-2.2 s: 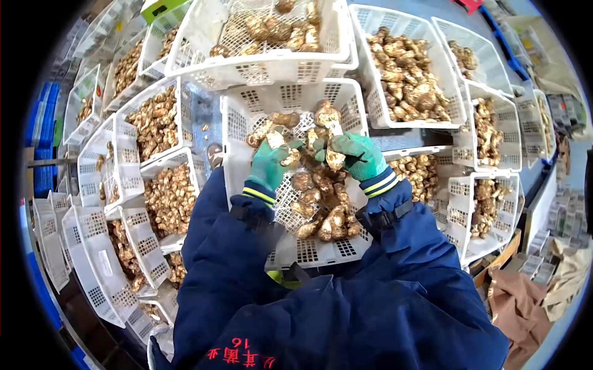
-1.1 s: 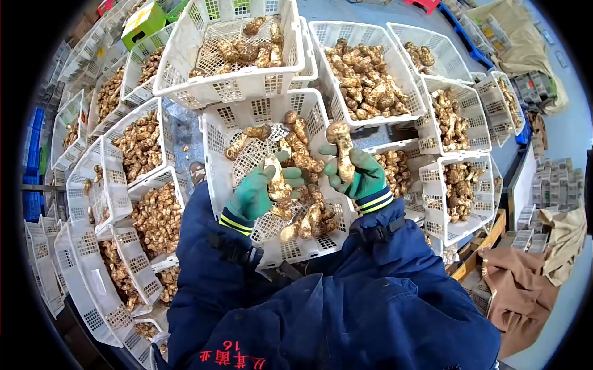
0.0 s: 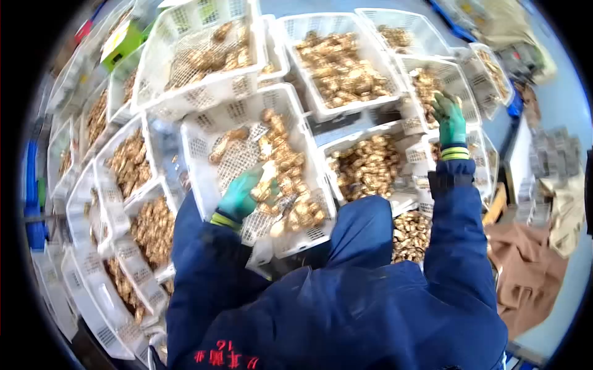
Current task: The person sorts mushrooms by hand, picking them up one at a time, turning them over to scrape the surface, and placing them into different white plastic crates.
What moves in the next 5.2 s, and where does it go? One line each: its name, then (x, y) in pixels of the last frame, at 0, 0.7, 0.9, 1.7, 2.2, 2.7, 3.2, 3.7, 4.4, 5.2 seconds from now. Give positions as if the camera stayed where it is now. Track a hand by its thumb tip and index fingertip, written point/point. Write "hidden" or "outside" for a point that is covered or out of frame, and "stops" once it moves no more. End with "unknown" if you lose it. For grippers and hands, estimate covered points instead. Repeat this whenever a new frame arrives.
mottled round-capped mushroom: (264, 183) (280, 180) (291, 161) (310, 153) (301, 150) (303, 154) (320, 112) hidden hidden hidden
thick pale-stemmed mushroom: (220, 150) (220, 150) (220, 150) (236, 156) (268, 144) (276, 169) (301, 124) hidden hidden hidden
long reddish-brown mushroom: (273, 121) (273, 121) (273, 121) (273, 121) (273, 121) (273, 121) (273, 121) (270, 116) (266, 157) (284, 190)
left hand: (257, 178)/(267, 170) (205, 164)/(219, 160) (200, 149)/(198, 143) (235, 159)/(227, 148) (275, 152)/(274, 129) (275, 188)/(269, 170) (277, 192)/(268, 173) (270, 195)/(263, 184) (260, 178)/(281, 177) (274, 228)/(267, 210)
right hand: (442, 104)/(442, 92) (274, 176)/(266, 178) (292, 168)/(284, 168) (305, 164)/(298, 160) (304, 144)/(284, 141) (300, 161)/(291, 153) (317, 116)/(306, 115) (264, 119)/(279, 114) (281, 153)/(273, 149) (298, 217)/(280, 199)

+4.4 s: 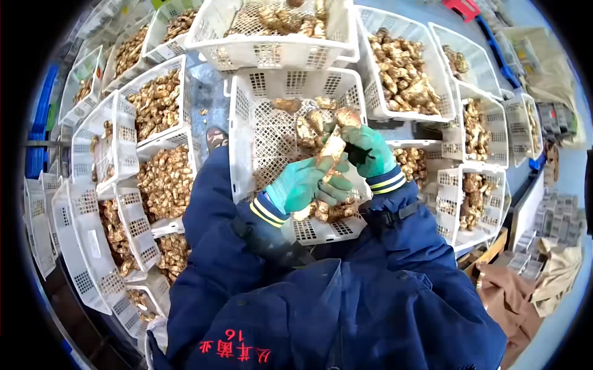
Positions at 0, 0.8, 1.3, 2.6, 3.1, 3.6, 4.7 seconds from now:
long reddish-brown mushroom: (335, 141) (364, 186) (373, 197) (385, 241) (366, 204) (344, 237) (320, 231)
left hand: (327, 162)/(345, 167) (339, 221)/(332, 198) (344, 238)/(353, 247) (348, 252)/(371, 268) (339, 257)/(346, 252) (352, 256)/(367, 227) (341, 276)/(354, 238)
right hand: (353, 143)/(344, 135) (375, 217)/(355, 192) (373, 218)/(353, 186) (399, 286)/(362, 243) (351, 237)/(354, 234) (344, 272)/(333, 250) (334, 256)/(323, 250)

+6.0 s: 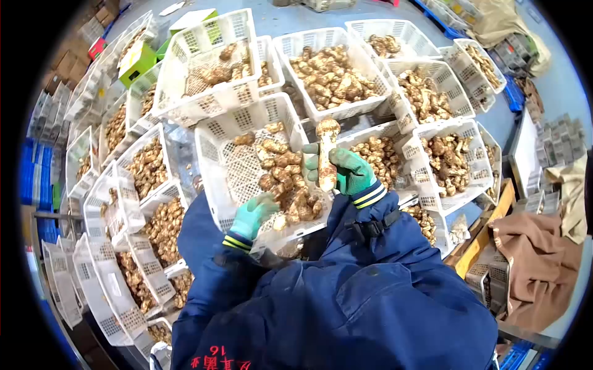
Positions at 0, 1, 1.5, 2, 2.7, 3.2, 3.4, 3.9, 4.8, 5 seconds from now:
long reddish-brown mushroom: (327, 153) (343, 102) (299, 68) hidden hidden hidden hidden hidden hidden hidden
short dark-capped mushroom: (245, 139) (245, 139) (245, 139) (245, 139) (233, 146) (253, 159) (256, 164) hidden hidden hidden
mottled brown matsutake mushroom: hidden hidden hidden hidden hidden (248, 142) (248, 142) (261, 144) (243, 172) (242, 174)
left hand: (266, 202)/(272, 197) (273, 203)/(275, 196) (273, 197)/(276, 193) (268, 201)/(272, 196) (224, 175)/(230, 169) (249, 177)/(246, 164) (250, 184)/(247, 173) (228, 175)/(224, 169) (237, 175)/(234, 159) (239, 176)/(234, 161)
right hand: (336, 152)/(312, 150) (344, 92)/(340, 93) (307, 72)/(295, 65) (239, 66)/(233, 72) (242, 143)/(233, 133) (254, 168)/(246, 171) (253, 165)/(249, 167) (265, 147)/(263, 135) (260, 174)/(256, 162) (259, 180)/(258, 178)

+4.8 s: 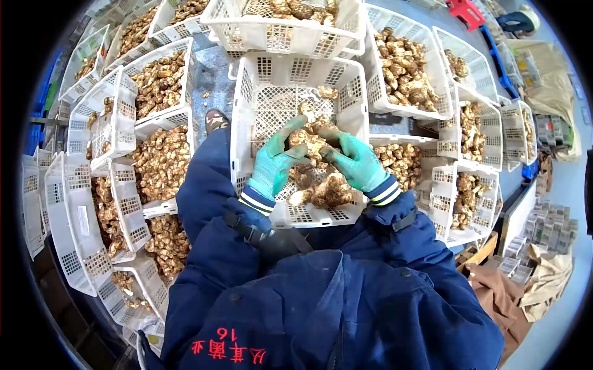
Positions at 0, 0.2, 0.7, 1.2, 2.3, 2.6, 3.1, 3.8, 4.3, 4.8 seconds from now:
mottled brown matsutake mushroom: (309, 143) (306, 144) (303, 134) (325, 137) hidden hidden hidden hidden hidden hidden
stout brown-capped mushroom: (326, 129) (326, 129) (326, 129) hidden (302, 105) (299, 110) (312, 126) (293, 129) (324, 127) (347, 120)
left hand: (303, 146)/(299, 120) (302, 146)/(296, 122) (315, 150)/(302, 127) (281, 135)/(277, 120) (274, 134)/(272, 123) (276, 134)/(274, 121) (281, 134)/(289, 114) (302, 144)/(299, 137) (262, 123)/(270, 115) (265, 123)/(273, 118)
right hand: (328, 154)/(324, 135) (324, 161)/(317, 154) (340, 136)/(333, 135) (333, 137)/(318, 137) (299, 108)/(310, 100) (299, 102)/(302, 88) (328, 143)/(326, 121) (329, 136)/(325, 133) (332, 132)/(319, 131) (361, 118)/(333, 109)

